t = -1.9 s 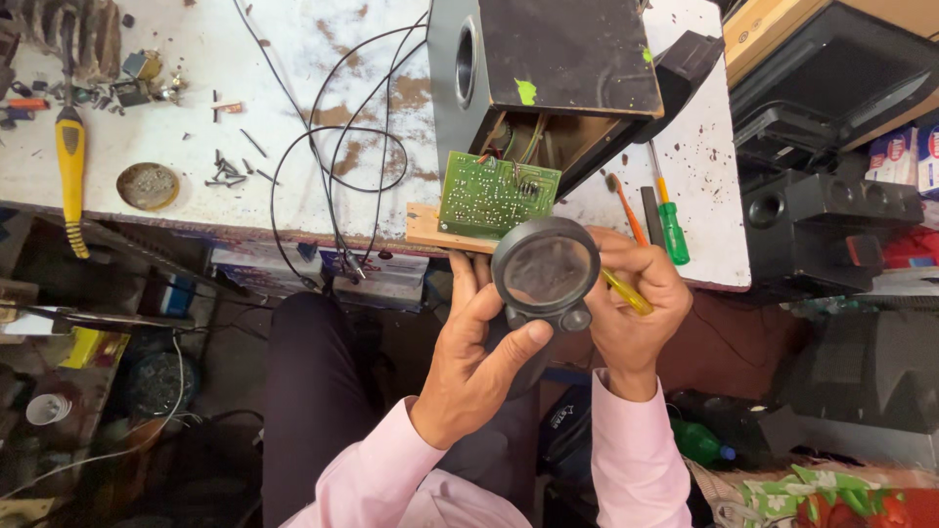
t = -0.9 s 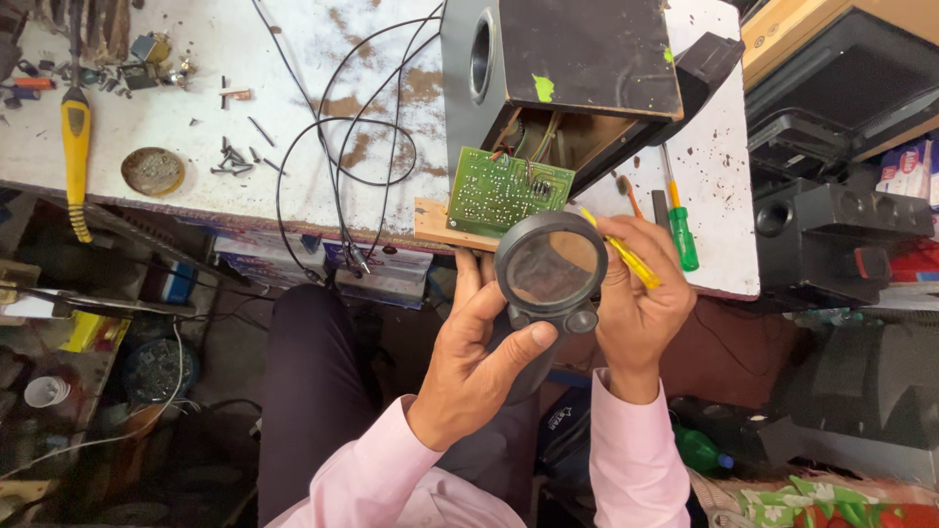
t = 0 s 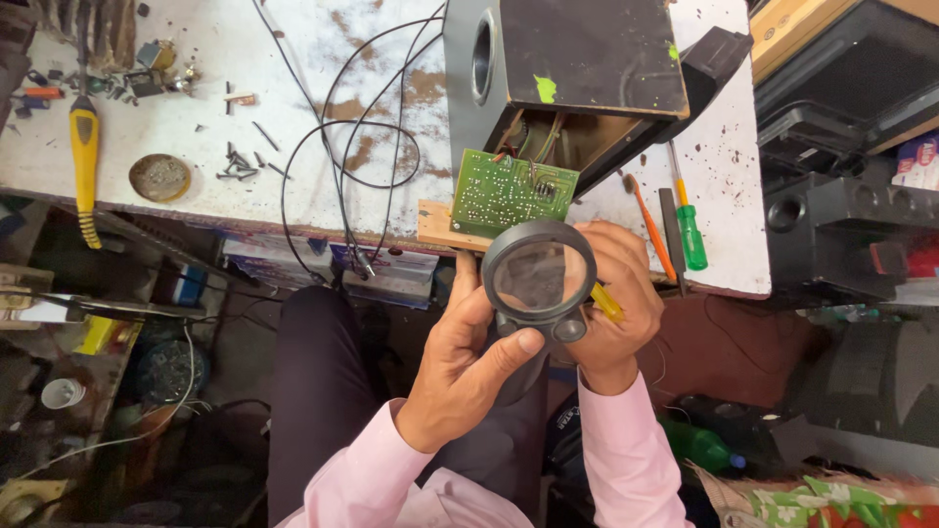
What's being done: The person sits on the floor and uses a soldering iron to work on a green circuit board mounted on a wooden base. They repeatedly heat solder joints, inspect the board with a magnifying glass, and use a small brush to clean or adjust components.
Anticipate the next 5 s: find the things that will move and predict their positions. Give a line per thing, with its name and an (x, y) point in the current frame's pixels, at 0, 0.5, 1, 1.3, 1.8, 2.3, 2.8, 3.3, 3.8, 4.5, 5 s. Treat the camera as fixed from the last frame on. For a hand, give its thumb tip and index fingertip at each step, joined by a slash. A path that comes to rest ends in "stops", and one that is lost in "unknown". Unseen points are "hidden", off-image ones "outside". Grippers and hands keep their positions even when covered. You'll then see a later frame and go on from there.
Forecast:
small yellow screwdriver: (602, 298) (598, 282) (592, 286) (589, 280) (591, 263) (592, 262) (591, 261) (593, 260) (596, 260) (596, 254) (588, 276)
right hand: (567, 248)/(571, 246) (550, 244)/(568, 238) (544, 242)/(562, 234) (535, 233)/(551, 221) (530, 238)/(541, 214) (524, 238)/(543, 216) (525, 237)/(541, 214) (525, 234)/(542, 215) (525, 232)/(543, 216) (530, 231)/(544, 215) (529, 253)/(542, 228)

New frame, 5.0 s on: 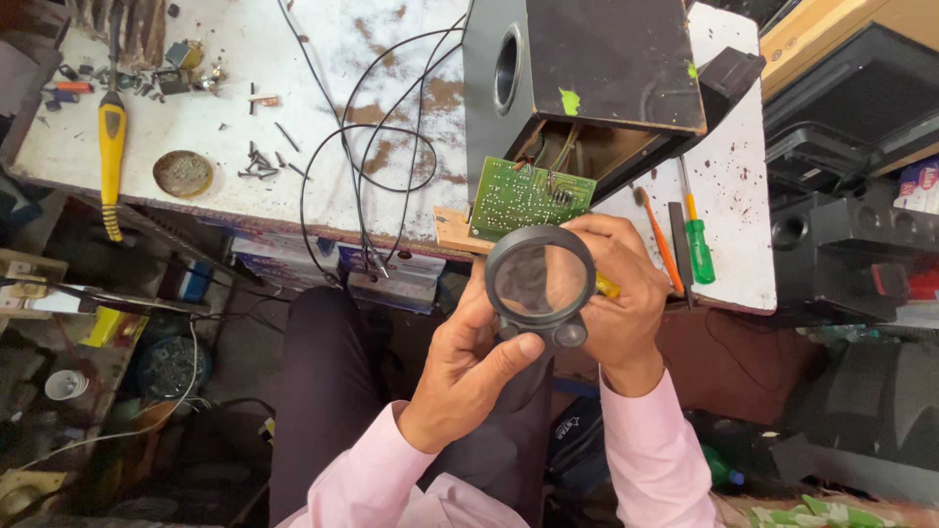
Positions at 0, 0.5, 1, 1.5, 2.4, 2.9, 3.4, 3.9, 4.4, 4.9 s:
small yellow screwdriver: (605, 285) (586, 282) (582, 278) (557, 260) (600, 268) (598, 270) (604, 272) stops
left hand: (537, 342)/(545, 289) (523, 336)/(522, 263) (521, 337)/(520, 265) (521, 338)/(520, 265) (530, 333)/(535, 277) (535, 335)/(538, 278) (538, 336)/(544, 279) (540, 338)/(545, 279) (543, 339)/(549, 283) (546, 340)/(552, 285)
right hand: (546, 261)/(561, 236) (528, 257)/(540, 233) (520, 259)/(536, 229) (520, 263)/(533, 234) (548, 241)/(563, 224) (540, 243)/(554, 224) (546, 242)/(559, 224) (544, 243)/(557, 225) (550, 237)/(560, 224) (544, 246)/(560, 225)

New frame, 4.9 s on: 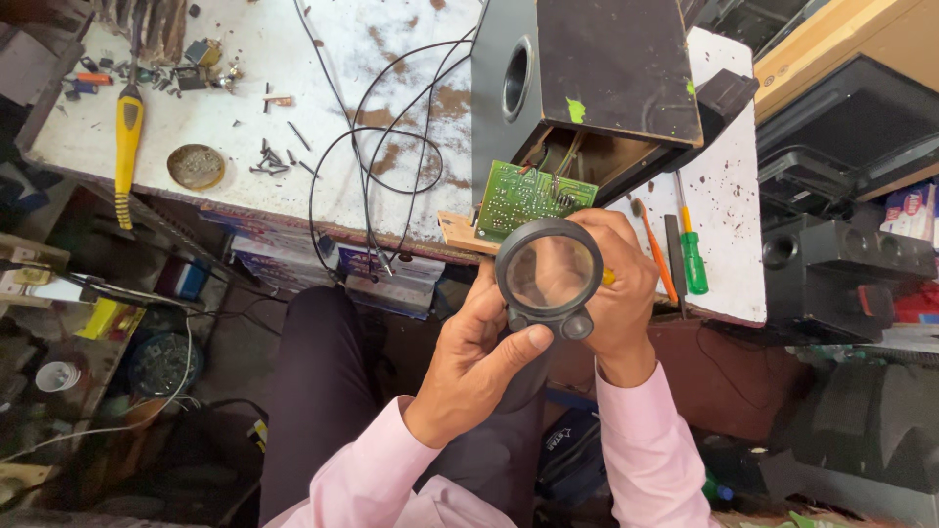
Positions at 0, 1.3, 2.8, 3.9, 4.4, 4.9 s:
small yellow screwdriver: (607, 276) (647, 271) (669, 273) (668, 291) (648, 296) (658, 285)
orange toothbrush: (656, 249) (656, 249) (591, 219) (597, 243) (601, 255) (594, 236)
right hand: (546, 248)/(562, 227) (610, 254)/(631, 246) (611, 249)/(616, 240) (623, 252)/(633, 246) (617, 258)/(621, 249) (620, 249)/(628, 240)

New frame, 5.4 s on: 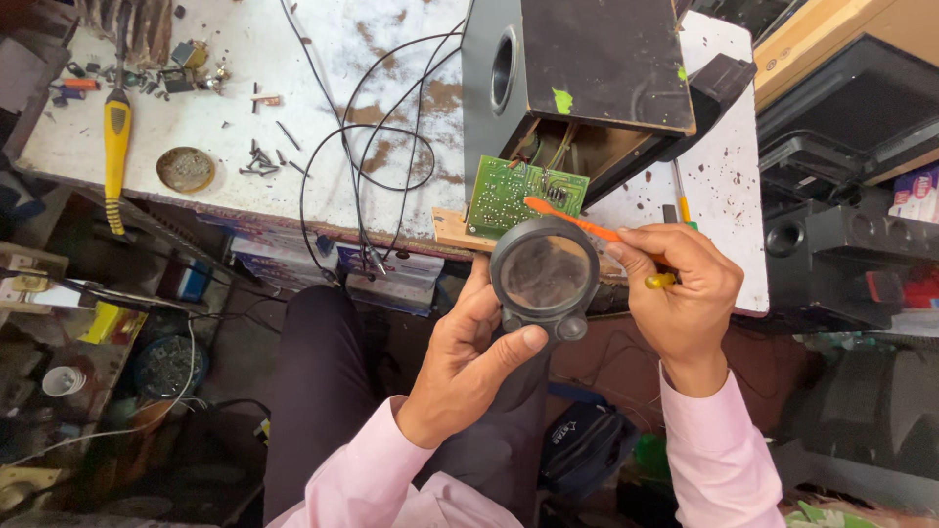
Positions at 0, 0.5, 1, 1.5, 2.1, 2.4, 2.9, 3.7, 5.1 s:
black magnifying glass: (543, 293) (539, 295) (526, 292) (514, 271) (522, 262) (527, 255) (527, 258) (550, 278) (559, 282)
small yellow screwdriver: (660, 280) (624, 288) (628, 270) (647, 279) (668, 292) (666, 300) (666, 305) (669, 311) (671, 314)
orange toothbrush: (587, 226) (502, 226) (557, 220) (587, 223) (614, 235) (613, 241) (614, 245) (623, 255) (629, 267)
left hand: (541, 334)/(552, 285) (536, 335)/(547, 281) (524, 331)/(529, 264) (513, 311)/(522, 256) (524, 298)/(533, 250) (528, 292)/(536, 249) (530, 296)/(536, 250) (554, 315)/(560, 269) (564, 318)/(571, 274)
right hand: (614, 241)/(628, 231) (596, 251)/(596, 241) (580, 242)/(583, 232) (605, 237)/(618, 224) (620, 247)/(638, 234) (618, 253)/(636, 240) (618, 256)/(635, 244) (622, 264)/(639, 252) (621, 269)/(636, 257)

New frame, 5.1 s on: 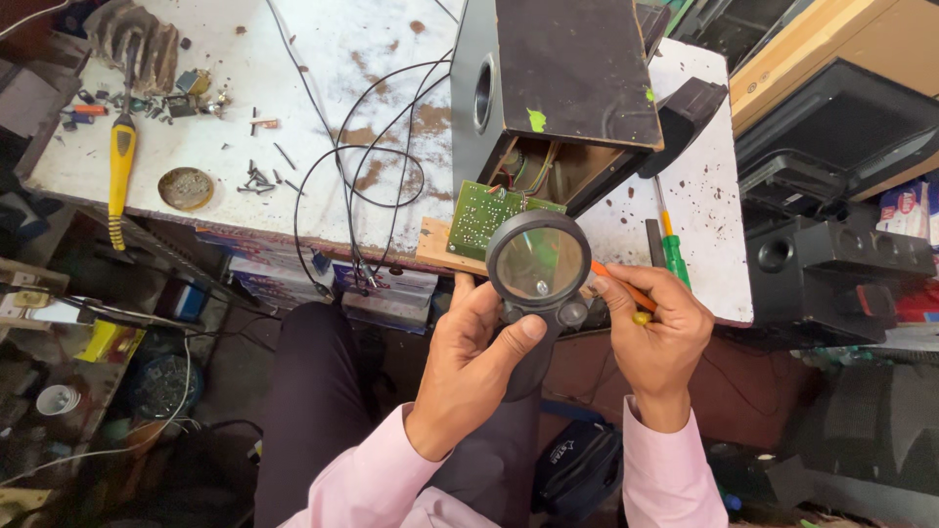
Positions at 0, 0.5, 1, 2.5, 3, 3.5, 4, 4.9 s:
black magnifying glass: (537, 289) (534, 287) (534, 286) (544, 264) (558, 259) (561, 258) (552, 262) (560, 262)
small yellow screwdriver: (641, 317) (708, 286) (720, 252) (695, 264) stops
orange toothbrush: (607, 276) (688, 226) hidden hidden hidden hidden hidden hidden
yellow soldering iron: (123, 148) (123, 148) (123, 148) (46, 148) (311, 178) (270, 230) (285, 238) (332, 256)
left hand: (542, 323)/(549, 281) (538, 324)/(545, 277) (536, 325)/(542, 278) (540, 273)/(551, 274) (550, 276)/(544, 261) (554, 273)/(543, 257) (548, 280)/(552, 285) (554, 282)/(554, 275)
right hand: (600, 278)/(614, 266) (697, 258)/(701, 254) (702, 241)/(705, 247) outside (311, 187)/(293, 173) (226, 237)/(213, 223) (238, 235)/(229, 220) (297, 260)/(279, 242)

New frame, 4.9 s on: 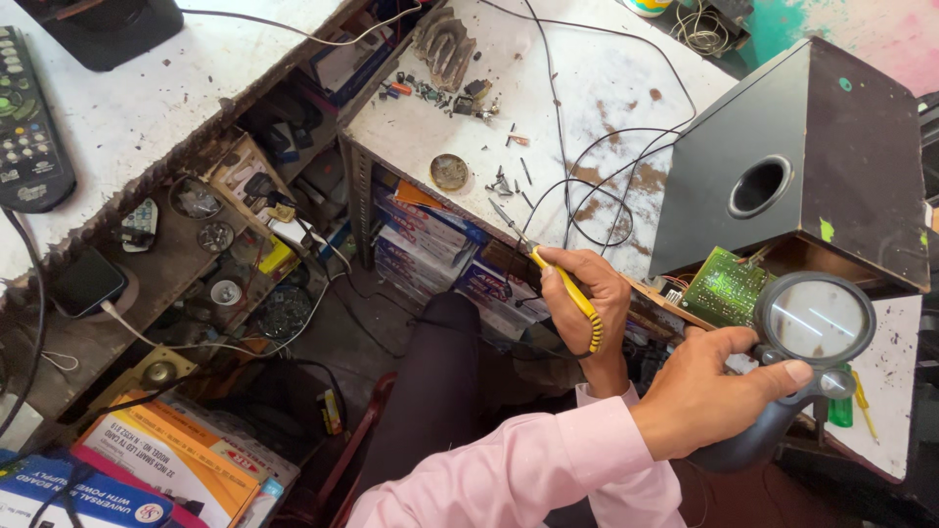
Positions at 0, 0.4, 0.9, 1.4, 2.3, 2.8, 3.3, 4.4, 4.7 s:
black magnifying glass: (797, 358) (792, 351) (769, 347) (776, 370) stops
yellow soldering iron: (553, 271) (566, 283) (630, 451) outside (792, 429) (791, 422) (791, 421) (794, 425) (799, 432)
left hand: (802, 376)/(768, 364) (796, 372)/(774, 369) (775, 368)/(764, 360) (770, 396)/(780, 365) stops
right hand: (552, 269)/(544, 250) (573, 282)/(562, 265) (649, 458)/(635, 442) outside (813, 443)/(813, 429) (808, 433)/(810, 420) (808, 434)/(809, 419) (812, 439)/(814, 424) (823, 447)/(824, 431)

